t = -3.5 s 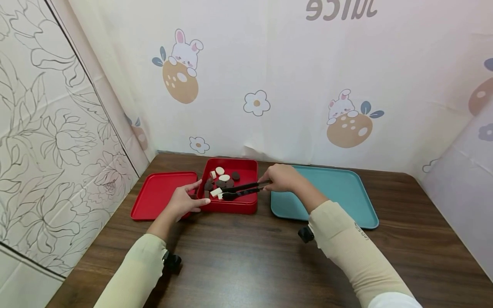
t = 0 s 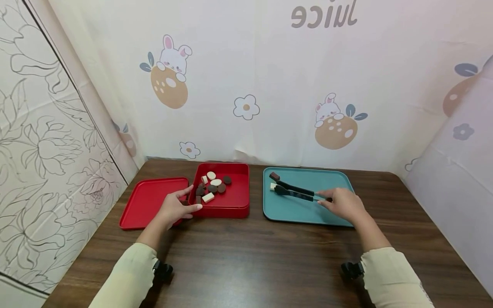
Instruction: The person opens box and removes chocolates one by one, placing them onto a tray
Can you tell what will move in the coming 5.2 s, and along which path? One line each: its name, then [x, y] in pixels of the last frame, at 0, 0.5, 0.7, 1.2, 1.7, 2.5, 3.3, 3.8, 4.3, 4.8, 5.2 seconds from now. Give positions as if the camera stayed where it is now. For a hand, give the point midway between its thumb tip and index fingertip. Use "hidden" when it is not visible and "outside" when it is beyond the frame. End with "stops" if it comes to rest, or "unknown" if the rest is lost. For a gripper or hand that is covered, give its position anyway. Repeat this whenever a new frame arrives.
black tongs: [299, 192] [300, 195] [301, 195] [299, 191] [287, 193] [258, 194] [242, 196] [237, 194] [233, 193] stops
right hand: [326, 200] [327, 201] [328, 201] [326, 198] [312, 199] [283, 196] [265, 195] [259, 193] [254, 192] stops

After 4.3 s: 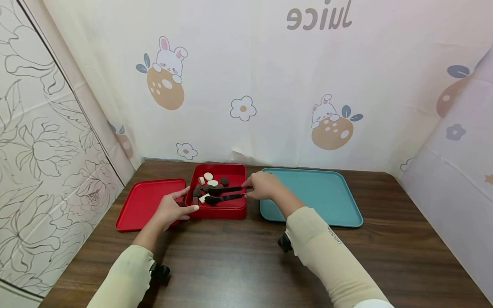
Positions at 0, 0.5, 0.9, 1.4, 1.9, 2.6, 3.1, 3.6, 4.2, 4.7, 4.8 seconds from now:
black tongs: [230, 194] [226, 196] [227, 195] [233, 194] [238, 192] [251, 191] [263, 194] [278, 200] [295, 204] [302, 209] [303, 209]
white rectangular chocolate: [203, 198] [201, 201] [201, 201] [205, 197] [208, 192] [220, 190] [231, 190] [245, 195] [261, 198] [270, 203] [270, 203]
right hand: [251, 193] [248, 194] [249, 195] [256, 194] [262, 195] [277, 196] [290, 199] [306, 205] [324, 211] [332, 215] [333, 216]

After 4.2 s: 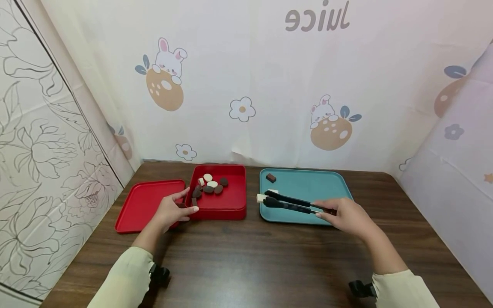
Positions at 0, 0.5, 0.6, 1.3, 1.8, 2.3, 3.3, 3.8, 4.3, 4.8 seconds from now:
black tongs: [294, 204] [302, 210] [302, 210] [303, 216] [303, 216] [301, 213] [278, 199] [263, 191] [251, 183] [247, 177]
white rectangular chocolate: [260, 198] [269, 204] [270, 204] [271, 211] stops
right hand: [323, 211] [331, 216] [332, 216] [330, 221] [330, 221] [327, 218] [304, 204] [287, 194] [273, 185] [266, 179]

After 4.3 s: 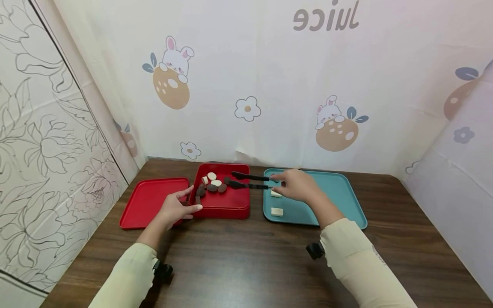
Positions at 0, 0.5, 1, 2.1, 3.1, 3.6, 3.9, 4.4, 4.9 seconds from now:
black tongs: [256, 182] [251, 177] [246, 177] [245, 178] [254, 178] [259, 179] [266, 180] [281, 181] [295, 182]
dark round chocolate: [227, 181] [227, 181] [227, 181] [227, 180] [231, 177] [236, 176] [242, 176] [255, 175] [271, 173]
right hand: [278, 185] [270, 179] [265, 178] [264, 180] [273, 182] [283, 183] [290, 185] [305, 189] [321, 191]

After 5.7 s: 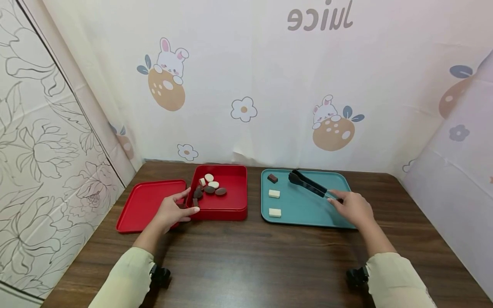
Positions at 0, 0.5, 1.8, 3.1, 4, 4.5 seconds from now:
black tongs: [313, 187] [312, 187] [311, 183] [286, 179] [256, 184] [248, 184]
right hand: [338, 196] [335, 196] [334, 193] [309, 187] [280, 184] [271, 183]

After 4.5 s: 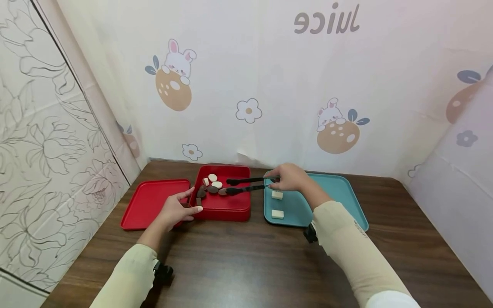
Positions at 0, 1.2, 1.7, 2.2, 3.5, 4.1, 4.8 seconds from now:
black tongs: [252, 185] [243, 186] [244, 187] [248, 185] [267, 183] [287, 186] [307, 190]
brown oval chocolate: [223, 192] [223, 194] [223, 193] [226, 190] [241, 184] [259, 185] [278, 187]
right hand: [274, 184] [264, 184] [265, 185] [270, 185] [295, 184] [316, 189] [337, 195]

